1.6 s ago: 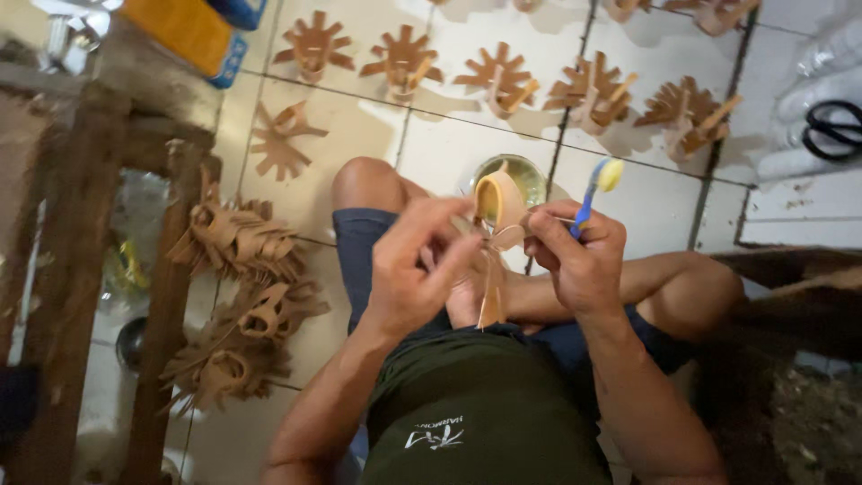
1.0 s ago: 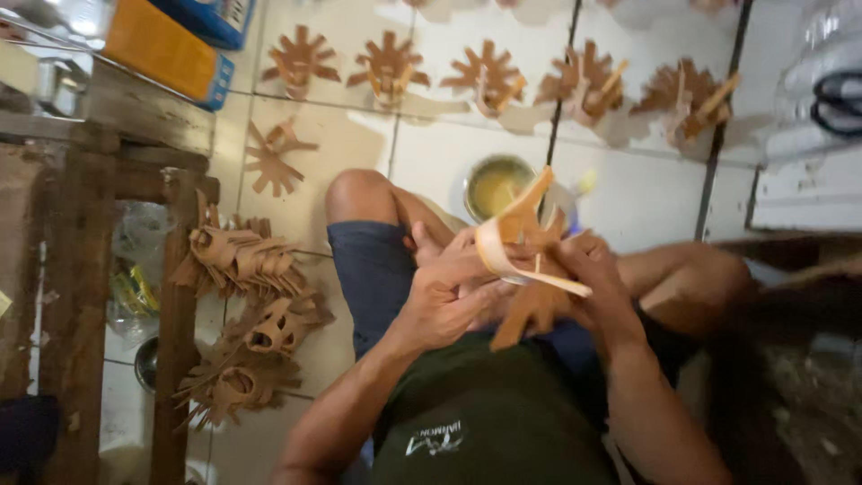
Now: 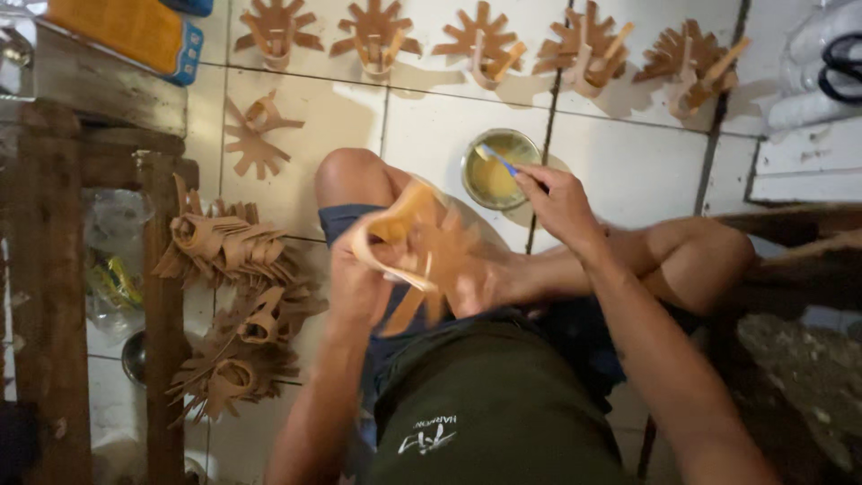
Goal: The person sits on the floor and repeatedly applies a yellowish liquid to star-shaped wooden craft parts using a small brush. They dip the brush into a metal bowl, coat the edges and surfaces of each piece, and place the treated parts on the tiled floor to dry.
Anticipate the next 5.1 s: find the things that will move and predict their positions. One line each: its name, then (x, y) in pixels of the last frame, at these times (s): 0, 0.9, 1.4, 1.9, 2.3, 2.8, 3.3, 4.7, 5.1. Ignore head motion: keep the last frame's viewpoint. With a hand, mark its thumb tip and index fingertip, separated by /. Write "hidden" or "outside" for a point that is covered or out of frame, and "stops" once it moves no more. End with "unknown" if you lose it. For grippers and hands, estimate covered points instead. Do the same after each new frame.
blue toothbrush: (512, 170) (516, 224) (535, 230) (508, 239) (523, 242) (530, 178) (546, 182) (553, 241) (619, 211)
tan star-shaped piece with looped strap: (420, 256) (484, 303) (478, 304) (480, 306) (460, 293) (436, 285) (443, 305) (468, 304) (487, 254)
left hand: (398, 243)/(406, 213) (491, 255)/(487, 245) (489, 250)/(488, 249) (486, 253)/(487, 257) (451, 223)/(463, 224) (424, 220)/(429, 218) (429, 227)/(443, 236) (484, 244)/(493, 227) (478, 275)/(490, 240)
right hand: (515, 173)/(513, 165) (485, 240)/(492, 235) (513, 257)/(500, 243) (491, 248)/(497, 239) (542, 253)/(530, 225) (535, 185)/(530, 170) (573, 200)/(573, 192) (578, 245)/(573, 227) (626, 227)/(618, 205)

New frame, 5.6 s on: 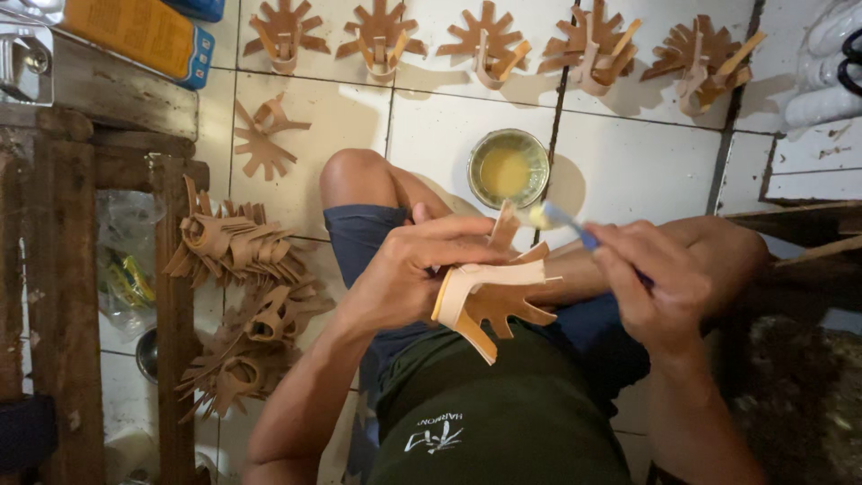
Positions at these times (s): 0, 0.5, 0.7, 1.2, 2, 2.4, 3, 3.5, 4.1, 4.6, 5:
blue toothbrush: (589, 240) (600, 245) (578, 238) (613, 243) (622, 221) (598, 218) (525, 180) (706, 205) (583, 235) (620, 225) (597, 247)
tan star-shaped piece with looped strap: (493, 286) (481, 282) (485, 283) (470, 271) (497, 265) (495, 272) (417, 261) (471, 261) (470, 270) (458, 252) (466, 251)
left hand: (483, 282)/(503, 256) (480, 280)/(500, 266) (486, 278)/(504, 261) (470, 272)/(493, 258) (487, 289)/(499, 260) (422, 246)/(458, 238) (420, 261)/(423, 226) (487, 258)/(496, 238) (486, 277)/(500, 223) (469, 250)/(474, 212) (482, 248)/(488, 203)
right hand: (594, 242)/(586, 220) (621, 252)/(612, 229) (600, 254)/(593, 231) (637, 246)/(625, 229) (577, 239)/(579, 236) (557, 234)/(566, 234) (518, 180)/(520, 182) (722, 223)/(715, 209) (601, 247)/(593, 224) (639, 232)/(634, 210) (612, 252)/(599, 234)

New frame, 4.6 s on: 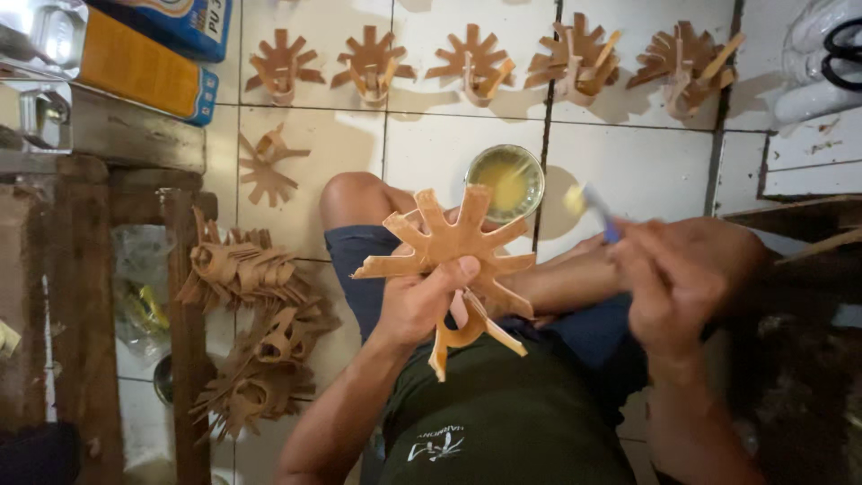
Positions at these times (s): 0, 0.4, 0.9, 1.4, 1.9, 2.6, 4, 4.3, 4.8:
blue toothbrush: (610, 232) (588, 255) (580, 262) (596, 229) (570, 246) (584, 268) (720, 207) (569, 247) (581, 245)
tan star-shaped piece with looped strap: (453, 267) (461, 265) (464, 257) (457, 253) (461, 257) (441, 239) (413, 230) (412, 221) (402, 226)
left hand: (463, 264)/(467, 227) (475, 262)/(479, 218) (454, 242)/(466, 214) (445, 240)/(455, 224) (457, 243)/(468, 216) (442, 219)/(479, 244) (455, 245)/(444, 201) (470, 236)/(465, 216) (455, 238)/(453, 215)
right hand: (629, 238)/(622, 217) (603, 259)/(590, 242) (598, 273)/(594, 260) (608, 243)/(599, 223) (590, 258)/(584, 242) (596, 266)/(588, 250) (731, 231)/(727, 219) (587, 258)/(586, 242) (597, 259)/(591, 239)

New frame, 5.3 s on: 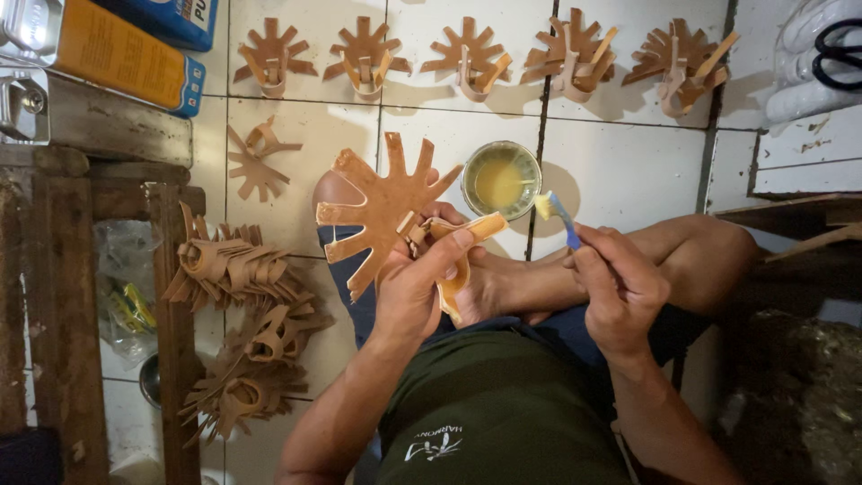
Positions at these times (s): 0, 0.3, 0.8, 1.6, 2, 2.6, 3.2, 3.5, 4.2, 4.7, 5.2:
blue toothbrush: (571, 236) (572, 237) (567, 236) (565, 243) (559, 245) (562, 251) (540, 262) (548, 260) (576, 202) (584, 213) (569, 263)
tan star-shaped piece with looped strap: (404, 222) (410, 222) (413, 223) (413, 224) (412, 225) (407, 226) (403, 231) (403, 233) (397, 217) (418, 221) (431, 217)
left hand: (460, 238)/(446, 192) (466, 234)/(463, 212) (467, 235)/(464, 213) (467, 237)/(466, 217) (457, 238)/(457, 218) (457, 241)/(451, 225) (459, 240)/(452, 225) (455, 241)/(450, 221) (412, 208)/(435, 210) (425, 225)/(452, 219) (448, 219)/(463, 211)
right hand: (584, 248)/(579, 228) (586, 251)/(581, 231) (580, 250)/(574, 230) (579, 255)/(571, 237) (572, 257)/(566, 239) (573, 265)/(566, 247) (554, 266)/(547, 247) (563, 261)/(554, 244) (586, 215)/(575, 203) (593, 225)/(579, 211) (557, 273)/(552, 260)

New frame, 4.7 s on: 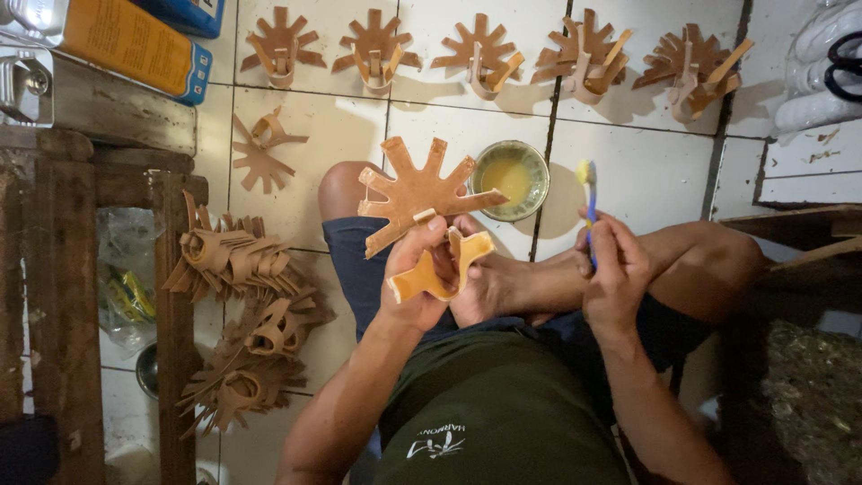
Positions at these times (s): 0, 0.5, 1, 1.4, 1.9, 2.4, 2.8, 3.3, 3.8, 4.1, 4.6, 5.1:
blue toothbrush: (591, 216) (575, 265) (479, 307) (524, 279) (592, 189) (516, 22) (536, 81) (553, 241) (542, 154) (491, 66) (489, 58) (509, 152)
tan star-shaped piece with looped strap: (424, 218) (438, 215) (464, 205) (490, 191) (564, 137) (502, 37) (484, 48) stops
left hand: (433, 223)/(460, 218) (457, 217)/(472, 210) (467, 201)/(493, 204) (486, 231)/(512, 197) (509, 261)/(511, 247) (517, 258)/(506, 263) (517, 257)/(506, 262) (378, 236)/(372, 232) (381, 205)/(360, 185) (384, 182)/(371, 170) (382, 175)/(372, 168) (389, 161)/(378, 162)
right hand: (600, 228)/(586, 214) (563, 275)/(559, 262) (480, 301)/(477, 267) (518, 275)/(516, 246) (570, 181)/(574, 194) (482, 1)/outside (506, 69)/(512, 92) (534, 234)/(534, 227) (513, 141)/(523, 142) (462, 47)/(469, 20) (463, 52)/(470, 49) (480, 142)/(481, 136)

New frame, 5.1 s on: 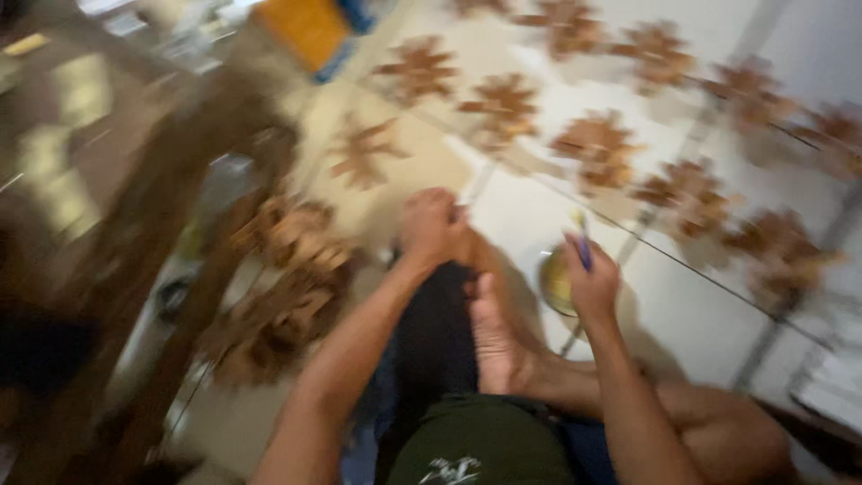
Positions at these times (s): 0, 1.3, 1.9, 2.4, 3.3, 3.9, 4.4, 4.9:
blue toothbrush: (586, 251) (552, 322) (644, 357) (638, 337) (641, 384) (655, 341) (629, 369) (592, 377)
tan star-shaped piece with looped strap: (290, 307) (456, 307) (564, 335) (590, 359) (558, 374) (549, 373) (527, 403) (535, 407)
left hand: (469, 207)/(457, 202) (447, 280)/(446, 269) (570, 352)/(565, 328) (558, 384)/(579, 368) (541, 361)/(555, 348) (531, 367)/(537, 341) (534, 371)/(554, 348) (565, 374)/(555, 363)
right hand: (564, 231)/(565, 224) (526, 321)/(529, 293) (594, 330)/(583, 328) (619, 348)/(605, 331) (581, 376)/(583, 361) (616, 339)/(612, 325) (586, 352)/(584, 343) (549, 368)/(567, 367)

